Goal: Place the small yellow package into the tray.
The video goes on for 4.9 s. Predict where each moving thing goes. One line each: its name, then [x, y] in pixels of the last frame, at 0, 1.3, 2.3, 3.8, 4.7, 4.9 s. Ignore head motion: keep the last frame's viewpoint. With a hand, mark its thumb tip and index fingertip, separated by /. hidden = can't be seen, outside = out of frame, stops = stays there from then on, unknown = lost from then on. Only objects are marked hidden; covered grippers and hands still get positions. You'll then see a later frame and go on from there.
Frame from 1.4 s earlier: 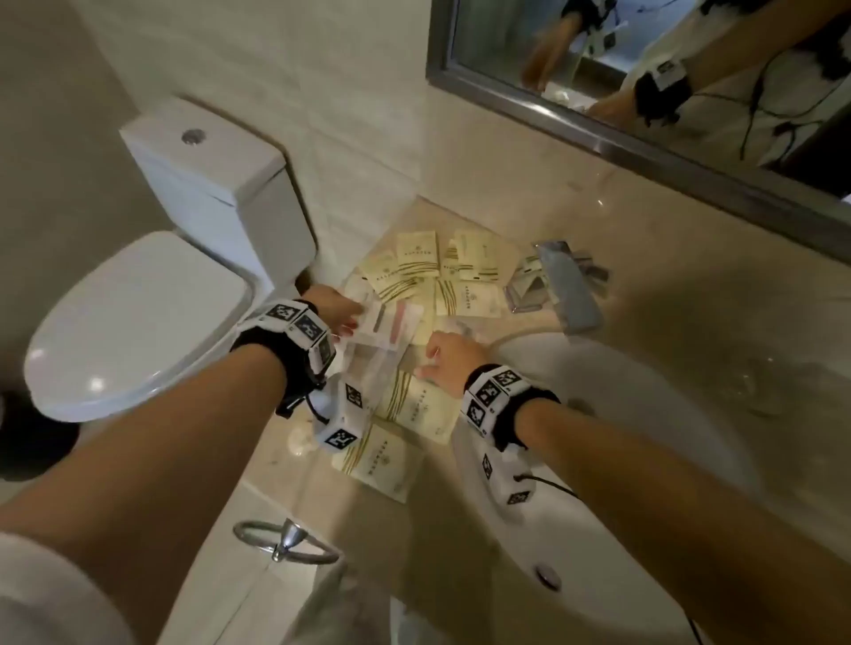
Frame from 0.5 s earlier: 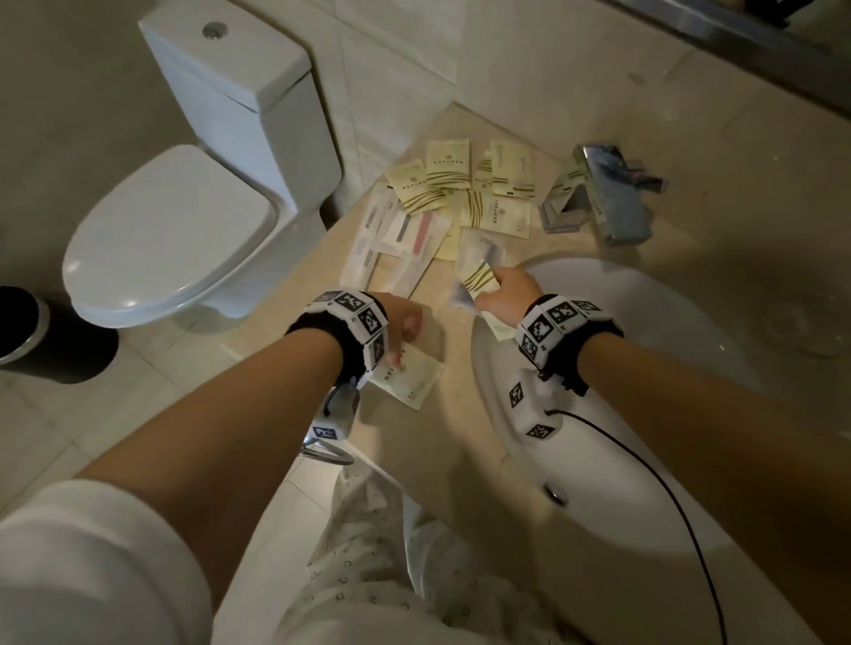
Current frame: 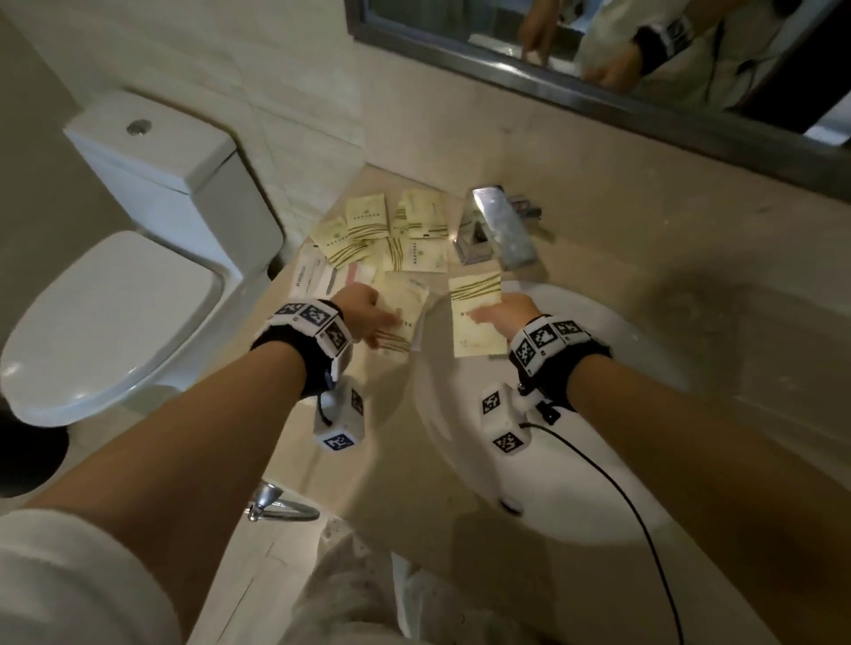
small yellow striped packet: [396, 310] [719, 329] [733, 325] [794, 363] [760, 360] [755, 352]
small yellow striped packet: [477, 315] [754, 365] [769, 361] [832, 412] [795, 472] [774, 451]
clear plastic tray: hidden [843, 391] [845, 389] [843, 499] stops
left hand: [399, 320]/[386, 324] [719, 374]/[714, 353] [736, 371]/[729, 348] [778, 413]/[793, 390] [751, 374]/[742, 357] [741, 366]/[734, 351]
right hand: [468, 314]/[474, 313] outside/[797, 420] [829, 441]/[794, 427] outside/[811, 547] [830, 480]/[822, 472] [816, 448]/[802, 445]

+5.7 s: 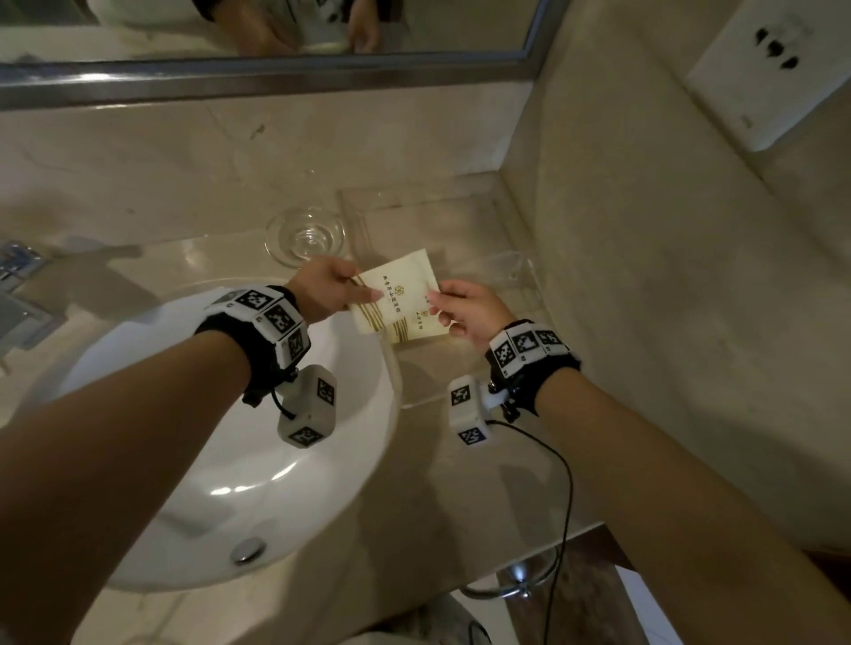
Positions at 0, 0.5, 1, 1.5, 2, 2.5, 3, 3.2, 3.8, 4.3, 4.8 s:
small yellow striped packet: [396, 286] [499, 306] [495, 299] stops
small yellow striped packet: hidden hidden hidden hidden outside outside outside outside outside [196, 293] [337, 308]
small yellow striped packet: hidden hidden hidden outside outside outside outside outside outside [272, 273] [430, 315]
left hand: [380, 297]/[376, 293] [367, 282]/[365, 284] [361, 283]/[359, 285] [277, 266]/[273, 272] outside outside outside outside outside [178, 269]/[177, 269] [321, 288]/[321, 290]
right hand: [429, 296]/[426, 294] [526, 316]/[525, 322] [526, 300]/[514, 308] [349, 271]/[341, 282] [5, 418]/[8, 428] outside outside outside outside [264, 292]/[271, 274] [442, 319]/[451, 310]

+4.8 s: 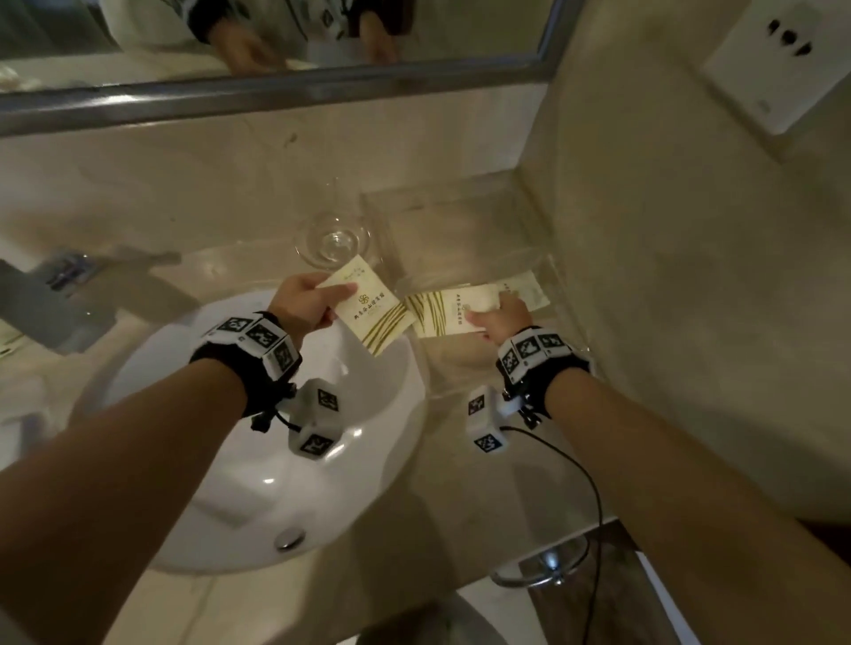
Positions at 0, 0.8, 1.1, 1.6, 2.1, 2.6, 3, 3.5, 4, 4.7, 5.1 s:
small yellow striped packet: [368, 305] [425, 301] [515, 293] [515, 297] [523, 292] stops
small yellow striped packet: outside outside outside outside outside outside outside outside outside outside [76, 216]
small yellow striped packet: outside outside outside outside outside outside outside outside outside outside [220, 197]
left hand: [353, 286]/[354, 288] [414, 291]/[416, 290] [460, 307]/[461, 306] [453, 316]/[456, 310] [403, 299]/[415, 290] [162, 284]/[161, 290] outside outside outside outside [78, 240]/[53, 197]
right hand: [466, 315]/[474, 306] [443, 302]/[446, 310] [515, 312]/[522, 323] [516, 315]/[513, 327] unknown

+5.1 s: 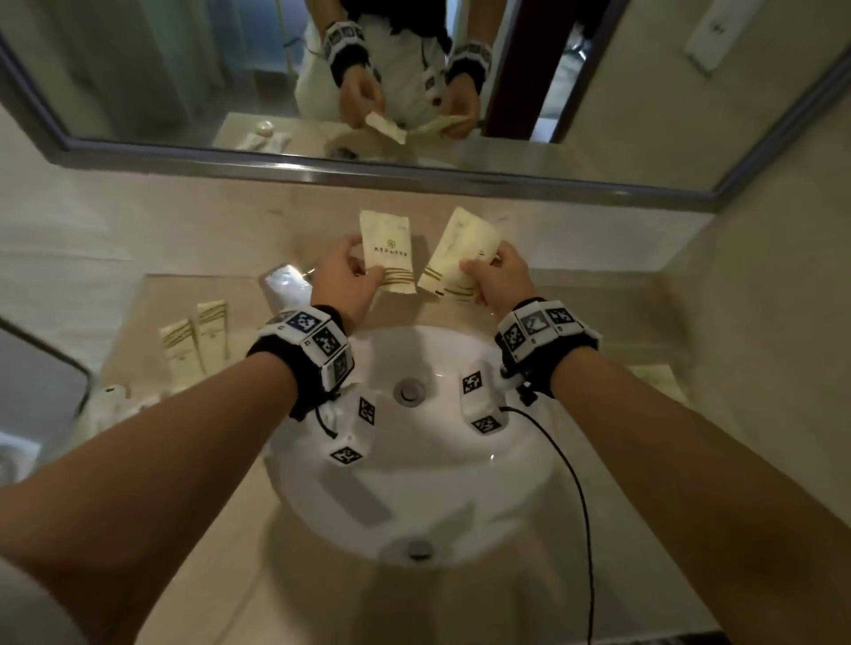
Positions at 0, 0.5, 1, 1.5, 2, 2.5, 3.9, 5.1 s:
small yellow striped packet: [387, 251] [572, 352] [603, 347] [573, 324] [564, 337] [614, 353] [691, 387] [691, 387]
small yellow striped packet: [460, 254] [623, 350] [630, 365] [629, 373] [583, 381] stops
left hand: [382, 268]/[369, 235] [573, 350]/[582, 366] [605, 355]/[605, 360] [563, 336]/[579, 335] [539, 350]/[543, 324] [576, 352]/[583, 332] [513, 313]/[528, 310] [164, 361]/[156, 363]
right hand: [465, 264]/[469, 251] [624, 364]/[631, 353] [650, 357]/[637, 346] [644, 385]/[642, 391] [599, 391]/[609, 389] [649, 351]/[625, 389] [587, 333]/[601, 334] [217, 348]/[240, 355]

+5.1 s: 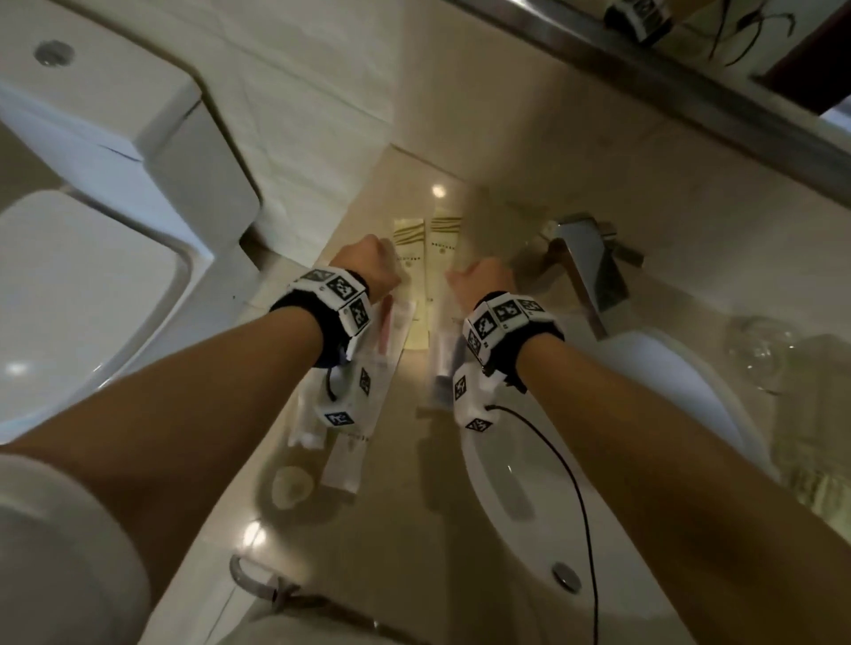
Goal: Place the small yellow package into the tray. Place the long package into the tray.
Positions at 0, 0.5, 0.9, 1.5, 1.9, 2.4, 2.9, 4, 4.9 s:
long yellow striped packet: [412, 282] [424, 270] [416, 260] [429, 213] [690, 269] outside outside outside [846, 579]
long yellow striped packet: [443, 266] [443, 254] [437, 257] [486, 175] [761, 253] outside outside outside hidden
left hand: [399, 265]/[383, 258] [424, 257]/[411, 257] [426, 242]/[418, 241] [427, 160]/[451, 159] [747, 183]/[748, 215] outside outside outside [827, 526]/[823, 514]
right hand: [449, 272]/[459, 286] [436, 280]/[448, 277] [437, 271]/[448, 263] [508, 189]/[511, 175] [775, 271]/[764, 243] outside outside outside outside

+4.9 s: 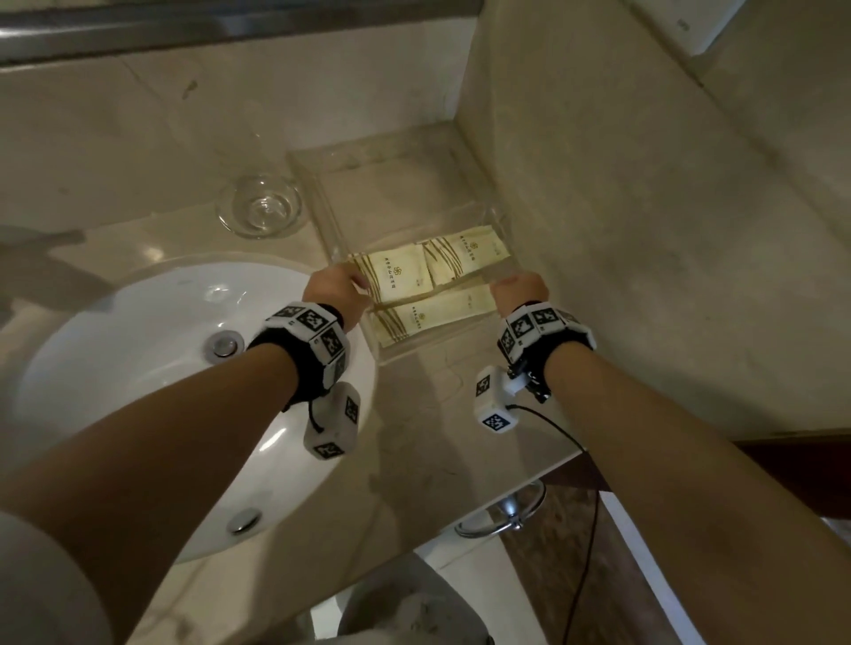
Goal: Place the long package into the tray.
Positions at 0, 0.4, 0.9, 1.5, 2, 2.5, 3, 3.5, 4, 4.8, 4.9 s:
long yellow striped packet: [433, 313] hidden hidden hidden hidden hidden hidden hidden [414, 311] stops
long white packet: outside outside outside outside outside outside outside outside [249, 197] [403, 240] [402, 240]
long white packet: outside outside outside outside outside outside outside outside [354, 232] [468, 307] [463, 310]
left hand: [369, 296]/[369, 288] [209, 249]/[204, 248] outside outside outside outside outside outside [290, 267]/[291, 246] [400, 279]/[399, 275] [397, 280]/[398, 276]
right hand: [496, 280]/[497, 285] [290, 232]/[287, 243] outside outside outside outside outside outside [392, 182]/[407, 199] [490, 291]/[496, 295] [481, 297]/[485, 305]

